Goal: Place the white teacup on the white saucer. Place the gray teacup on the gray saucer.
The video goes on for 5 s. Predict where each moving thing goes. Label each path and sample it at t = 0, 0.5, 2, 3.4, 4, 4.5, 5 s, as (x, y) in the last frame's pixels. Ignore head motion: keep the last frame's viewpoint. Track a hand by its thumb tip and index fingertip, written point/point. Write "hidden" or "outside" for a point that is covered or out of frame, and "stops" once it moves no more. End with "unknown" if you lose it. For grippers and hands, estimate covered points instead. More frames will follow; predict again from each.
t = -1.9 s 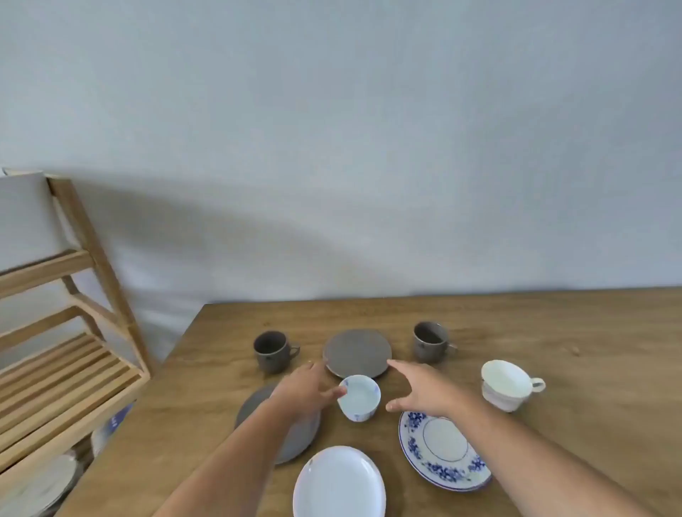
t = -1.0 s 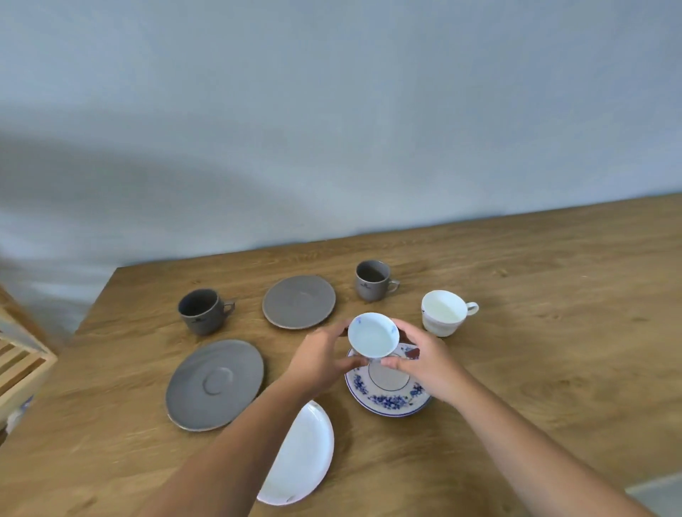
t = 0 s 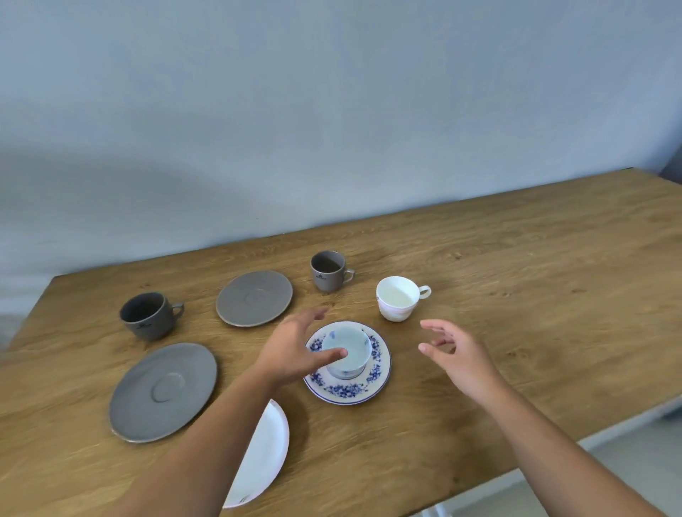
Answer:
white teacup: (397, 297) (398, 296) (232, 429) (226, 419) stops
gray teacup: (148, 316) (148, 316) (148, 316) (132, 310) (152, 369) (157, 367) (157, 367)
left hand: (347, 350)/(329, 304) (403, 319)/(388, 278) (236, 476)/(222, 406) (135, 332)/(118, 297) (158, 398)/(135, 359) (152, 385)/(120, 339) (293, 286)/(275, 249)
right hand: (419, 347)/(418, 324) (424, 297)/(420, 283) (268, 418)/(249, 413) (168, 307)/(159, 308) (185, 363)/(175, 362) (194, 346)/(189, 341) (336, 266)/(335, 249)

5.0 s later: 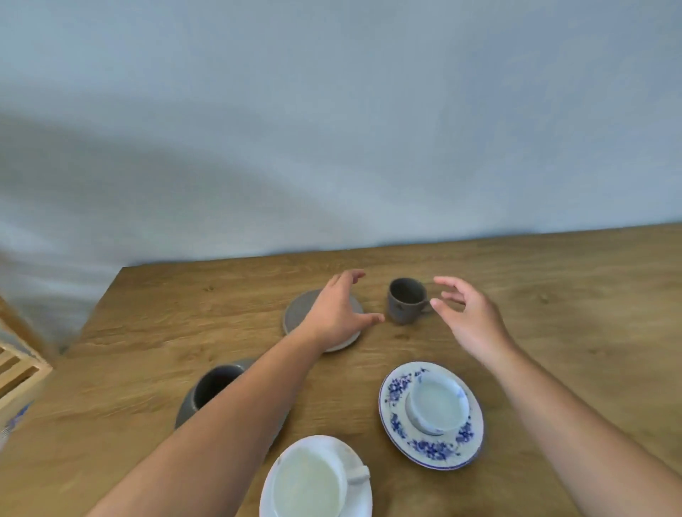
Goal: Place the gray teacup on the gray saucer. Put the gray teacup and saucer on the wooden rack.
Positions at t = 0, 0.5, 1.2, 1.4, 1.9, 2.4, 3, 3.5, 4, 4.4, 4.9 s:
gray teacup: (406, 300) (408, 296) (335, 295) (328, 299) (327, 302) (324, 302) (282, 273) outside outside outside outside
gray saucer: (314, 319) (314, 319) (314, 319) (314, 319) (314, 319) (327, 320) (287, 294) outside outside outside outside
left hand: (384, 317)/(363, 272) (399, 314)/(395, 284) (335, 313)/(322, 283) (329, 317)/(316, 289) (300, 309)/(283, 283) (296, 320)/(293, 314) (248, 302)/(245, 298) outside outside outside outside
right hand: (432, 300)/(431, 280) (431, 306)/(426, 299) (360, 296)/(355, 294) (351, 299)/(347, 297) (367, 290)/(361, 287) (357, 310)/(357, 307) (323, 277)/(321, 272) (64, 362)/(61, 360) outside outside outside

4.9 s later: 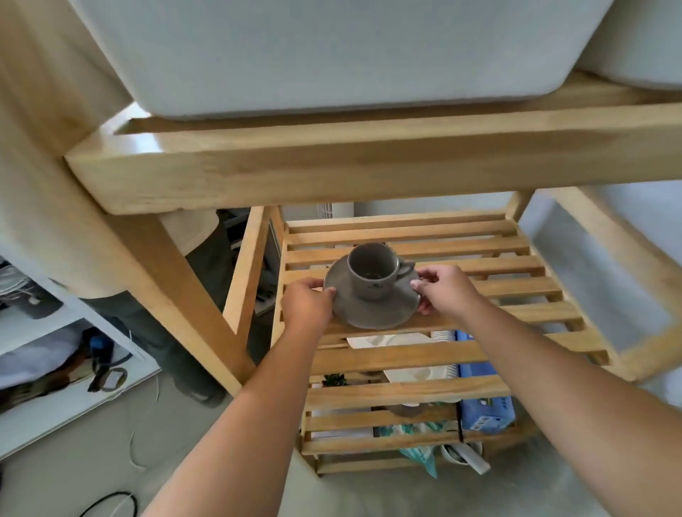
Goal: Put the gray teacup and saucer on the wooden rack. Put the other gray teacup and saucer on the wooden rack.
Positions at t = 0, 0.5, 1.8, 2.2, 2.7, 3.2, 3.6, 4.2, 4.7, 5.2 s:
gray teacup: hidden hidden hidden hidden hidden outside outside (624, 415) (482, 292) (472, 254)
gray saucer: outside outside outside outside outside outside outside (608, 449) (477, 313) (467, 273)
gray teacup: (373, 270) (364, 257) (357, 233) stops
gray saucer: (372, 292) (363, 277) (358, 251) stops
left hand: (331, 286)/(324, 279) (328, 272)/(317, 267) (378, 288)/(364, 260) outside outside outside outside (558, 446)/(548, 420) (443, 309)/(435, 298) (442, 272)/(430, 262)
right hand: (415, 283)/(411, 277) (400, 269)/(403, 262) (431, 275)/(436, 255) outside unknown

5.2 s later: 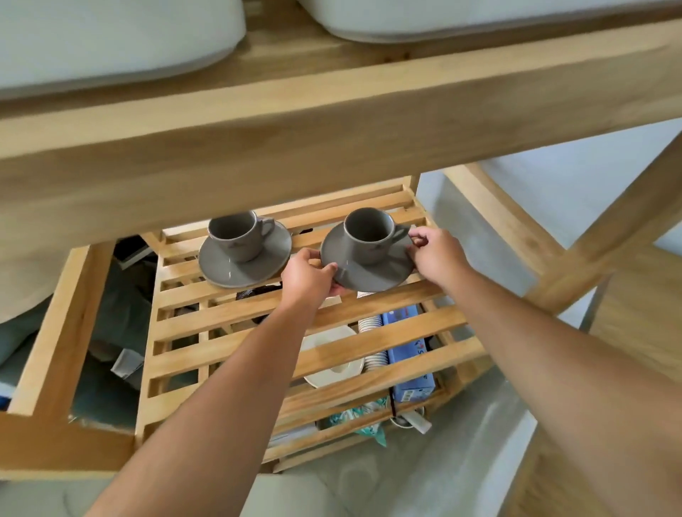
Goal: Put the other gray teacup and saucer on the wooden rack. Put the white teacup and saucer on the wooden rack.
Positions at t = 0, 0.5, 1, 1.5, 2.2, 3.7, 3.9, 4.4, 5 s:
white teacup: hidden hidden hidden hidden hidden outside (398, 441) (257, 335) (248, 326)
white saucer: hidden hidden hidden hidden hidden outside (390, 486) (255, 360) (249, 348)
gray teacup: (370, 235) (369, 234) (356, 210) stops
gray saucer: (368, 255) (368, 255) (355, 229) stops
left hand: (334, 262)/(324, 252) (366, 289)/(328, 248) (353, 259)/(318, 225) (376, 271)/(356, 235) outside outside (312, 455)/(319, 426) (207, 359)/(208, 341) (207, 357)/(202, 342)
right hand: (409, 244)/(404, 230) (394, 281)/(411, 240) (382, 250)/(395, 217) (418, 264)/(421, 242) unknown

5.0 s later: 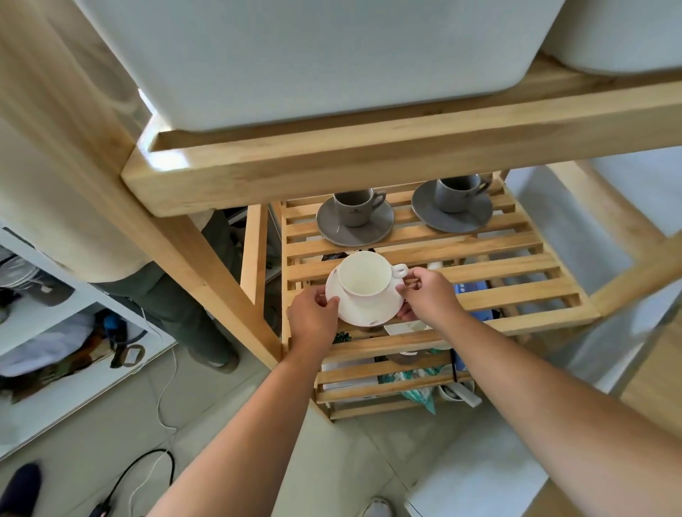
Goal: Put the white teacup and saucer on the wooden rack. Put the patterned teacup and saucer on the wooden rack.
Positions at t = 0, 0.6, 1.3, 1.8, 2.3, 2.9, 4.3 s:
blue-patterned teacup: hidden hidden hidden hidden hidden outside (496, 266)
blue floral saucer: hidden hidden hidden hidden hidden outside (492, 276)
left hand: (334, 295)/(327, 285) (337, 295)/(318, 281) outside unknown
right hand: (399, 283)/(399, 274) (425, 279)/(420, 273) unknown

